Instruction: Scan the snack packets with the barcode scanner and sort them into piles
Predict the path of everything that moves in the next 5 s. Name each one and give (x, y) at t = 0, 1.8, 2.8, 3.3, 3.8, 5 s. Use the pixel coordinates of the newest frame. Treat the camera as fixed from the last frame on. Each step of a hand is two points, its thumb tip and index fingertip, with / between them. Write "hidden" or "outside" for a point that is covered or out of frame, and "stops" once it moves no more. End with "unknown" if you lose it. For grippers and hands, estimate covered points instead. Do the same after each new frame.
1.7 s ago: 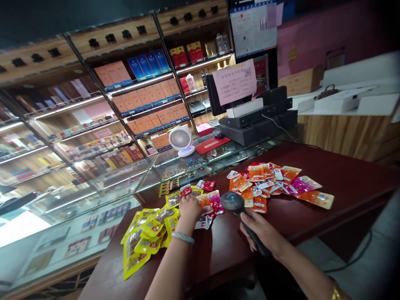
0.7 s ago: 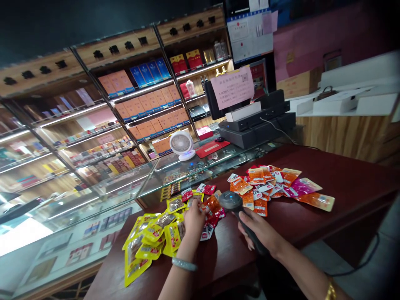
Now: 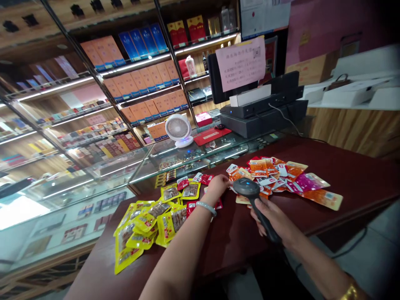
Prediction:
black barcode scanner: (255, 203) (272, 206) (260, 208) (260, 193) (270, 198) (262, 208)
small red and white snack packet: (203, 178) hidden (240, 173) hidden hidden hidden
magenta snack packet: hidden hidden (210, 180) (237, 175) (248, 169) (246, 172)
red and white snack packet: (201, 222) (201, 222) (201, 222) (201, 222) hidden (230, 188)
right hand: (254, 200)/(255, 208) (270, 203)/(265, 209) (260, 207)/(255, 211) (260, 190)/(257, 198) (270, 194)/(267, 204) (261, 207)/(256, 213)

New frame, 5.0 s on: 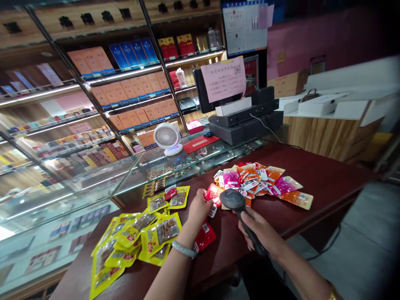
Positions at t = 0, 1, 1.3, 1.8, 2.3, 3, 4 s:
black barcode scanner: (242, 212) (245, 235) (239, 244) (253, 227) (262, 211) (223, 229) (212, 234)
red and white snack packet: (214, 195) (236, 182) (236, 182) hidden hidden hidden hidden
red and white snack packet: (204, 238) (202, 239) (203, 235) (222, 210) (237, 180) (235, 186) (235, 186)
yellow snack packet: (162, 232) (162, 232) (162, 232) (162, 232) (162, 232) (165, 234) (179, 229)
left hand: (210, 201)/(207, 194) (200, 244)/(190, 236) (204, 242)/(194, 233) (218, 214)/(215, 209) (238, 183)/(234, 176) (163, 239)/(150, 224) (175, 230)/(170, 235)
right hand: (241, 212)/(238, 218) (246, 238)/(245, 242) (238, 249)/(236, 252) (252, 227)/(246, 226) (261, 208)/(261, 217) (219, 230)/(222, 235) (208, 235)/(209, 240)

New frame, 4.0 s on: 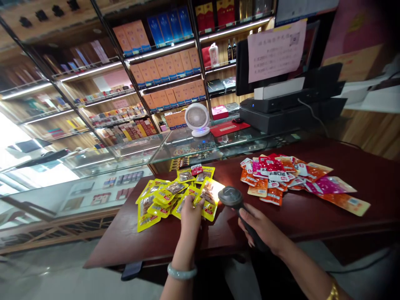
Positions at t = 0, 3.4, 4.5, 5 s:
black barcode scanner: (241, 209) (255, 166) (244, 168) (240, 181)
yellow snack packet: (209, 198) (231, 168) (230, 171) hidden
yellow snack packet: (204, 175) (204, 175) (209, 165) (224, 167)
left hand: (203, 199)/(198, 202) (246, 170)/(246, 169) (204, 163)/(202, 164) (220, 169)/(220, 165)
right hand: (239, 209)/(237, 214) (252, 153)/(244, 159) (243, 161)/(241, 170) (239, 177)/(238, 184)

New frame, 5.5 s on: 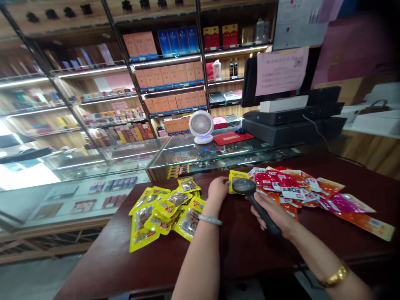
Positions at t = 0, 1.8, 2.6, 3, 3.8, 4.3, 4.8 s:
black barcode scanner: (254, 199) (277, 224) (272, 231) (273, 237) (286, 233) (288, 235) (291, 236)
yellow snack packet: (188, 185) hidden (250, 198) stops
yellow snack packet: (191, 219) (191, 219) (200, 224) (219, 211) (254, 210) (256, 222) (256, 222)
right hand: (254, 193)/(250, 201) (279, 218)/(268, 225) (272, 228)/(271, 238) (274, 235)/(270, 242) (284, 230)/(277, 234) (285, 231)/(284, 240) (288, 231)/(288, 243)

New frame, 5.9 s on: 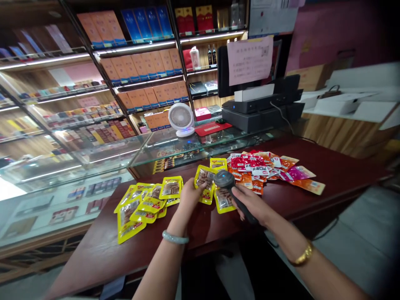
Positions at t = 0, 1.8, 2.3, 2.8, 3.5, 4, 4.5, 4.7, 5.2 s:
black barcode scanner: (233, 193) (227, 192) (236, 186) (234, 188) (224, 193) (230, 184) (246, 178) (244, 180) (224, 189)
yellow snack packet: (205, 183) (221, 169) hidden hidden hidden hidden hidden hidden hidden
yellow snack packet: (171, 187) (203, 171) (219, 165) (220, 169) (220, 169) hidden hidden hidden hidden
yellow snack packet: (152, 199) (152, 199) (152, 199) (152, 199) (162, 190) (210, 177) (225, 166) (228, 169) (232, 174)
left hand: (204, 184)/(201, 184) (202, 168)/(199, 167) (218, 164)/(213, 161) (202, 171)/(200, 165) (165, 187)/(157, 183) (205, 173)/(201, 169) (228, 167)/(224, 159) (222, 168)/(218, 157) (180, 186)/(168, 187)
right hand: (231, 188)/(232, 195) (225, 188)/(225, 195) (234, 181)/(234, 188) (231, 185)/(231, 191) (221, 189)/(221, 193) (229, 180)/(230, 188) (245, 173)/(245, 182) (243, 175)/(243, 184) (221, 185)/(222, 194)

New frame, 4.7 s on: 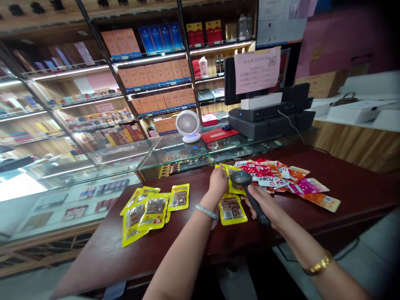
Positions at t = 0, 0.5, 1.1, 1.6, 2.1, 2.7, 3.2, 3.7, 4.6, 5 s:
black barcode scanner: (249, 191) (227, 199) (219, 204) (208, 206) (212, 197) (201, 212) (206, 209) (214, 209) (209, 216) (217, 211)
yellow snack packet: (179, 197) (179, 197) (184, 201) (191, 187) (201, 176) (193, 185) stops
yellow snack packet: (154, 211) (154, 211) (154, 211) (154, 211) (154, 211) (155, 216) (177, 209) (186, 202) (200, 192) hidden
yellow snack packet: hidden hidden hidden hidden hidden hidden (150, 219) (150, 219) (177, 216) (189, 208)
left hand: (226, 176)/(223, 164) (183, 192)/(173, 192) (184, 195)/(178, 194) (189, 178)/(187, 181) (204, 176)/(203, 178) (161, 213)/(150, 215) (180, 201)/(174, 203) unknown
right hand: (248, 186)/(248, 195) (224, 195)/(226, 203) (215, 199)/(217, 206) (205, 201)/(206, 208) (210, 193)/(213, 202) (198, 208)/(198, 214) (204, 204)/(204, 210) (212, 202)/(214, 211) (205, 215)/(208, 221) (212, 210)/(213, 216)

